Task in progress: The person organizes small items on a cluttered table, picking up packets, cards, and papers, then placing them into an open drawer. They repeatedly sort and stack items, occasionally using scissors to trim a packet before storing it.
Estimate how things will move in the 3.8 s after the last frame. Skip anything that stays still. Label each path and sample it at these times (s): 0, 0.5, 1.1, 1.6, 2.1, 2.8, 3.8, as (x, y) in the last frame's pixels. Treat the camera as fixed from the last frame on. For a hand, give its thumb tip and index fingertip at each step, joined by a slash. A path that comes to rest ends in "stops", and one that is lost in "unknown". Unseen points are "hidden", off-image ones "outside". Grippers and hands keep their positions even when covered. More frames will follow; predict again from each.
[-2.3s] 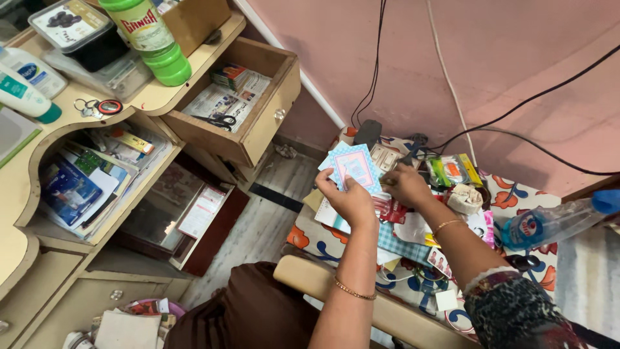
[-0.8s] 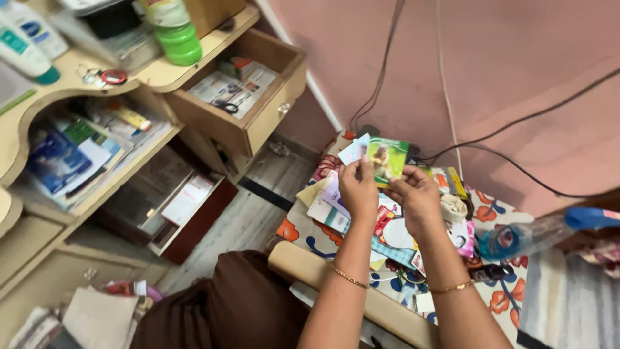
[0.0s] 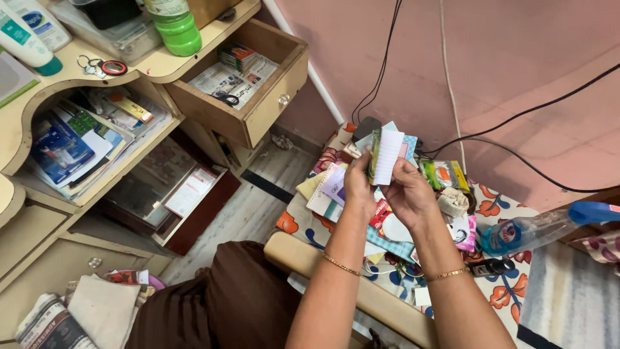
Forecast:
blue and pink patterned cards: (400, 144) (330, 144) (233, 85) (243, 94) (243, 91) (245, 89) (241, 82)
small green notepad: (385, 157) (368, 151) (298, 85) (236, 76) (235, 75) (236, 74) hidden
left hand: (364, 152)/(378, 149) (342, 153)/(343, 152) (237, 83)/(239, 86) (235, 77)/(227, 81) (230, 74)/(225, 78) (229, 73)/(223, 76) (229, 78)/(237, 77)
right hand: (400, 162)/(392, 158) (375, 170)/(378, 157) (313, 92)/(317, 81) (247, 59)/(248, 52) (244, 61)/(246, 55) (240, 44)/(243, 43) (245, 54)/(246, 50)

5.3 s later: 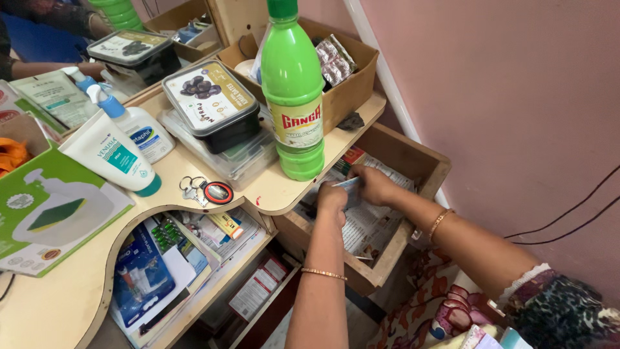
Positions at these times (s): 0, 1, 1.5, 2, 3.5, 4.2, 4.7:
blue and pink patterned cards: (349, 189) (377, 148) (378, 145) (367, 165) (399, 144) hidden hidden
left hand: (342, 194)/(344, 183) (348, 186)/(348, 179) (340, 187)/(339, 177) (335, 188)/(327, 174) (366, 184)/(347, 153) stops
right hand: (360, 192)/(351, 180) (393, 147)/(392, 138) (395, 151)/(394, 140) (383, 164)/(381, 155) (408, 151)/(407, 143) (378, 145)/(376, 146) (381, 139)/(376, 135)

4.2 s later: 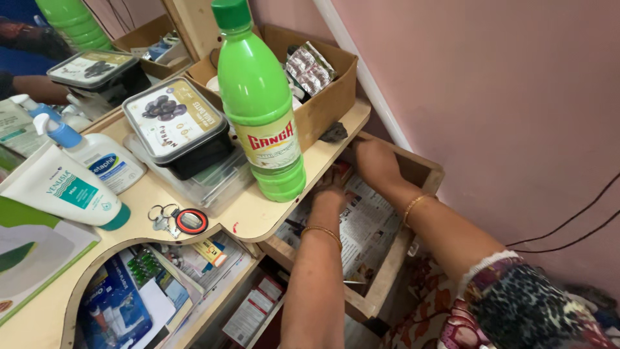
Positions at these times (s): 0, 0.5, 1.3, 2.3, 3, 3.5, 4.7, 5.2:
left hand: (355, 196)/(335, 166) (356, 196)/(337, 166) (352, 198)/(335, 162) outside outside outside outside outside
right hand: (364, 155)/(362, 156) (366, 150)/(361, 145) (357, 161)/(363, 157) outside outside outside outside outside

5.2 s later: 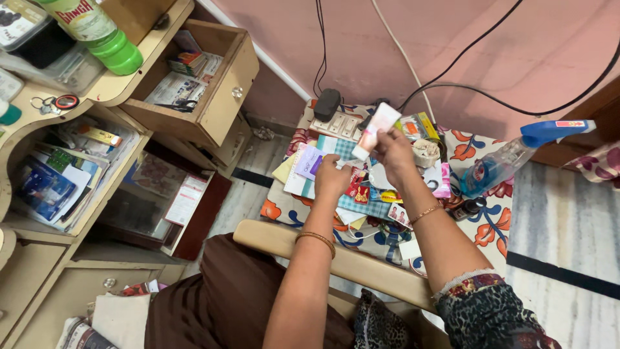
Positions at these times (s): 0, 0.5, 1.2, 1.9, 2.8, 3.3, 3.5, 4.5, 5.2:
pale pink cream tube: (377, 131) (355, 140) (345, 133) (299, 97) (232, 88) (212, 75) (201, 68) hidden hidden
left hand: (349, 165)/(336, 157) (352, 163)/(343, 158) (298, 132)/(293, 129) (170, 89)/(170, 85) (175, 89)/(178, 91) (174, 85)/(177, 88) (182, 86)/(181, 93) (328, 161)/(325, 145) (332, 164)/(335, 152)
right hand: (380, 132)/(379, 134) (359, 141)/(356, 140) (354, 147)/(350, 142) (299, 111)/(298, 101) (229, 86)/(230, 79) (204, 71)/(190, 53) (229, 72)/(218, 60) (366, 184)/(370, 178) (369, 195)/(370, 184)

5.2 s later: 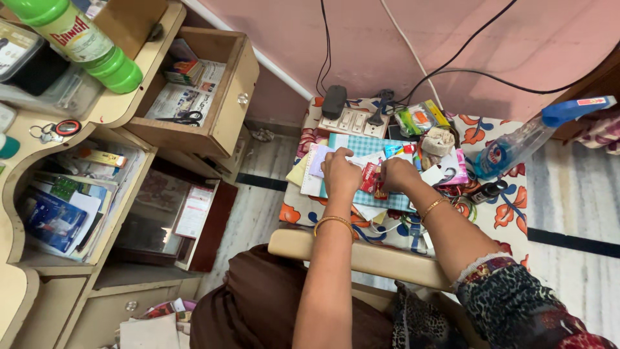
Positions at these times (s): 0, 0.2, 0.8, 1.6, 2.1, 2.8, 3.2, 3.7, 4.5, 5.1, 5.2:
red card with gold earrings: (381, 190) (380, 188) (368, 171) (350, 158) (171, 236) outside outside outside outside outside outside
left hand: (350, 167)/(351, 154) (350, 167)/(351, 155) (349, 166)/(349, 156) (334, 153)/(345, 153) (173, 272)/(144, 241) outside outside outside outside outside outside
right hand: (386, 193)/(386, 182) (386, 191)/(386, 181) (373, 168)/(380, 162) (357, 147)/(362, 144) (176, 214)/(188, 212) outside outside outside outside outside outside

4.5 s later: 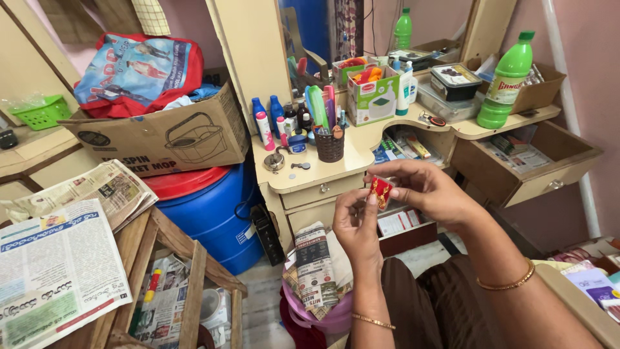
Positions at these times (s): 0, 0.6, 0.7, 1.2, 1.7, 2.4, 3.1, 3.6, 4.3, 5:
red card with gold earrings: (381, 192) (382, 195) (381, 195) (383, 195) (386, 187) (389, 192) (389, 191) (383, 186) (431, 171) (501, 165)
left hand: (374, 198)/(369, 193) (371, 197)/(364, 189) (374, 197)/(368, 189) (372, 199)/(368, 188) (382, 205)/(380, 197) (379, 191)/(373, 186) (369, 192)/(373, 184) (369, 192)/(369, 184) (419, 180)/(416, 172) (482, 164)/(481, 164)
right hand: (387, 194)/(372, 172) (390, 195)/(375, 174) (390, 196)/(375, 175) (392, 196)/(377, 175) (396, 187)/(383, 167) (398, 193)/(383, 172) (400, 191)/(384, 171) (399, 191)/(384, 169) (443, 171)/(432, 155) (512, 164)/(510, 156)

